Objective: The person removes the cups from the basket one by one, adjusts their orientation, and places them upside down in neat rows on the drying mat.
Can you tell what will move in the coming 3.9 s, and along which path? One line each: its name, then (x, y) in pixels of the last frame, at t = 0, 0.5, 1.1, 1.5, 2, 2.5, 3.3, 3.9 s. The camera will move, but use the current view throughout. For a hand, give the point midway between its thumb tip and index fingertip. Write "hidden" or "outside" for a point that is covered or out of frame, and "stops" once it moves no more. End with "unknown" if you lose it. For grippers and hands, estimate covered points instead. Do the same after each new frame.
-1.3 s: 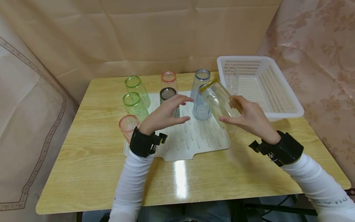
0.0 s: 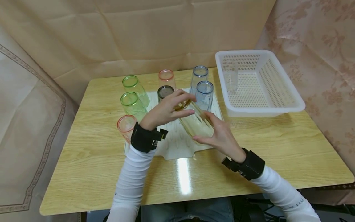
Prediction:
yellow translucent cup: (194, 120) (189, 121) (175, 125) (171, 125) stops
left hand: (195, 106) (191, 110) (180, 116) (179, 119) (179, 121) (182, 120) (180, 116) (174, 111)
right hand: (198, 125) (192, 125) (198, 126) (200, 128) (201, 128) (201, 128) (211, 118) (231, 86)

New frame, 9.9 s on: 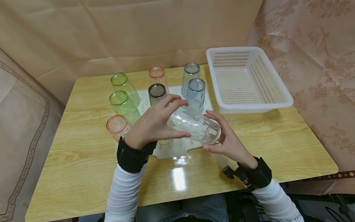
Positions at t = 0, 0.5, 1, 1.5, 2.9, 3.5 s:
clear colorless cup: (195, 125) (195, 124) (197, 124) (204, 120) (205, 123) (201, 122)
left hand: (190, 121) (189, 122) (188, 121) (176, 114) (160, 116) (160, 116)
right hand: (205, 129) (205, 128) (208, 127) (216, 123) (210, 122) (202, 120)

